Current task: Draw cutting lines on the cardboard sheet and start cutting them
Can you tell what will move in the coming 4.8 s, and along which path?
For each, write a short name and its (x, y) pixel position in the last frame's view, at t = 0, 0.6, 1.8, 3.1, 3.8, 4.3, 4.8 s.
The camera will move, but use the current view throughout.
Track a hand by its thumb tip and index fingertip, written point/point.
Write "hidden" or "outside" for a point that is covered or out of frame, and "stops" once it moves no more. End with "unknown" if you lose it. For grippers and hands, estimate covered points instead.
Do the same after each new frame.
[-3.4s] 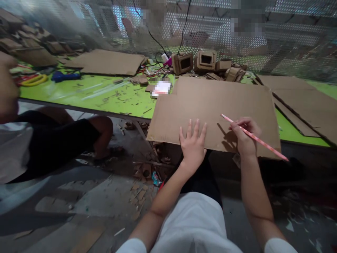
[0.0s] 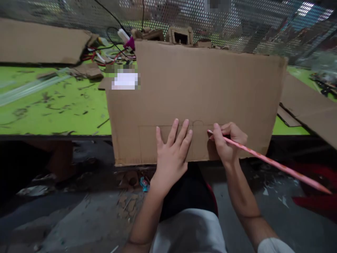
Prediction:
large notched cardboard sheet: (195, 104) (195, 109) (192, 100) (190, 103) (192, 112) (187, 121) (183, 119)
pink patterned pencil: (263, 158) (260, 161) (235, 194) (243, 196) (253, 194) (261, 179) (259, 195)
left hand: (183, 155)/(193, 130) (184, 156)/(194, 131) (182, 157)/(192, 126) (182, 158)/(191, 126) (183, 161)/(191, 127) stops
right hand: (213, 127)/(216, 140) (209, 129)/(213, 141) (207, 170)/(209, 173) (207, 161)/(214, 172) (210, 156)/(215, 167) (213, 153)/(220, 166) (211, 151)/(215, 164)

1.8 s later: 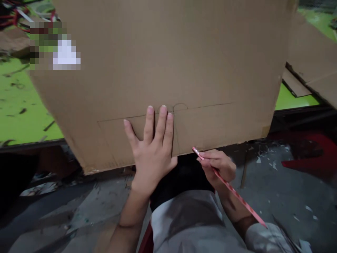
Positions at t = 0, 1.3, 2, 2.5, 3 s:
large notched cardboard sheet: (168, 70) (166, 76) (173, 91) (170, 104) (164, 102)
pink patterned pencil: (229, 187) (238, 190) (251, 191) (262, 174) (258, 194)
left hand: (169, 148)/(173, 111) (170, 150)/(172, 111) (171, 153)/(173, 111) (171, 154)/(176, 117) (173, 153)/(174, 115)
right hand: (198, 160)/(200, 164) (198, 152)/(205, 164) (200, 146)/(206, 159) (203, 143)/(211, 158) (200, 141)/(205, 156)

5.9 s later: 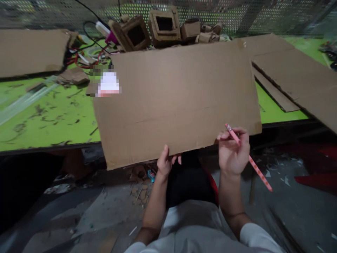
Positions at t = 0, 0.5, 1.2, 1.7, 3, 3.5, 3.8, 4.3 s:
large notched cardboard sheet: (176, 102) (176, 93) (181, 96) (185, 97) (165, 122) (181, 118) (176, 117) (176, 117)
pink patterned pencil: (249, 157) (245, 173) (251, 176) (244, 174) hidden (192, 161) (220, 136) (232, 108)
small clear triangle ruler: hidden hidden hidden hidden hidden (201, 133) (199, 135) (185, 135)
left hand: (166, 144)/(175, 158) (161, 147)/(170, 153) unknown
right hand: (246, 134)/(235, 132) (239, 153)/(230, 151) (242, 158)/(232, 158) (234, 155)/(228, 155) unknown

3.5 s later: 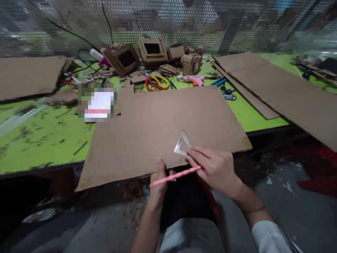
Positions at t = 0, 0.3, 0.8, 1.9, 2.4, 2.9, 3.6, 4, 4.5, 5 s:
large notched cardboard sheet: (164, 132) (159, 131) (159, 131) (160, 105) (158, 106) (160, 105) (162, 106) (165, 107) (161, 108) (161, 108)
pink patterned pencil: (175, 176) (202, 147) (210, 120) (246, 136) (241, 131) (239, 138) (215, 145) (211, 150) (206, 154) (198, 163)
small clear triangle ruler: (184, 145) (182, 147) (169, 148) (170, 143) (167, 142) (168, 141) (169, 141) stops
left hand: (159, 156)/(171, 180) (172, 192)/(171, 200) (176, 169)/(174, 148) (167, 159)/(174, 151) (164, 157)/(171, 145) (166, 157)/(173, 148) (166, 159)/(173, 150) (167, 159)/(174, 149) (167, 156)/(174, 150) (167, 158)/(174, 152)
right hand: (190, 156)/(188, 152) (204, 150)/(200, 136) (215, 128)/(207, 109) (261, 123)/(239, 108) (247, 126)/(239, 121) (246, 123)/(235, 125) (196, 129)/(201, 134) (181, 136)/(186, 140) (180, 140)/(179, 141) (179, 146)/(178, 146)

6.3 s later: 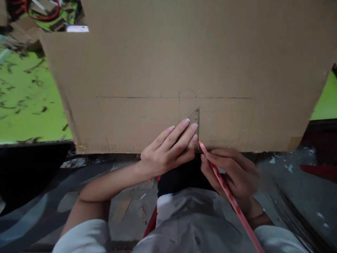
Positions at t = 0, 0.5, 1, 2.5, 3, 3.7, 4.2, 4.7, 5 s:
large notched cardboard sheet: (187, 70) (188, 70) (194, 64) (191, 67) (195, 61) (198, 54) (184, 56) (187, 64) (187, 68)
pink patterned pencil: (231, 197) (234, 197) (269, 179) (254, 201) (275, 181) (321, 138) (273, 155) (269, 164) (272, 165)
right hand: (204, 156)/(204, 159) (204, 154)/(205, 157) (217, 133)/(217, 132) (208, 156)/(204, 153) unknown

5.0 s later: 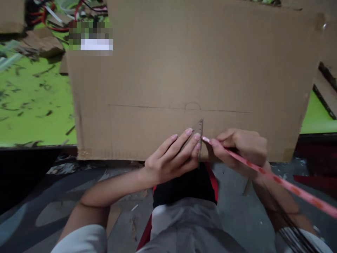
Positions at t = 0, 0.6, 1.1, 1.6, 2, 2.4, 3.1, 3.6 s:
large notched cardboard sheet: (192, 84) (192, 87) (191, 82) (191, 88) (190, 91) (191, 102) (191, 107) (191, 107)
pink patterned pencil: (269, 174) (283, 165) (268, 156) (267, 151) (267, 138) (267, 161) (278, 158) (274, 157)
right hand: (209, 141)/(219, 153) (224, 145)/(217, 142) (221, 138)/(218, 140) (220, 139)/(215, 139) (222, 135)/(218, 134) (222, 150)/(215, 150) (222, 146)/(214, 147) (222, 151)/(214, 151)

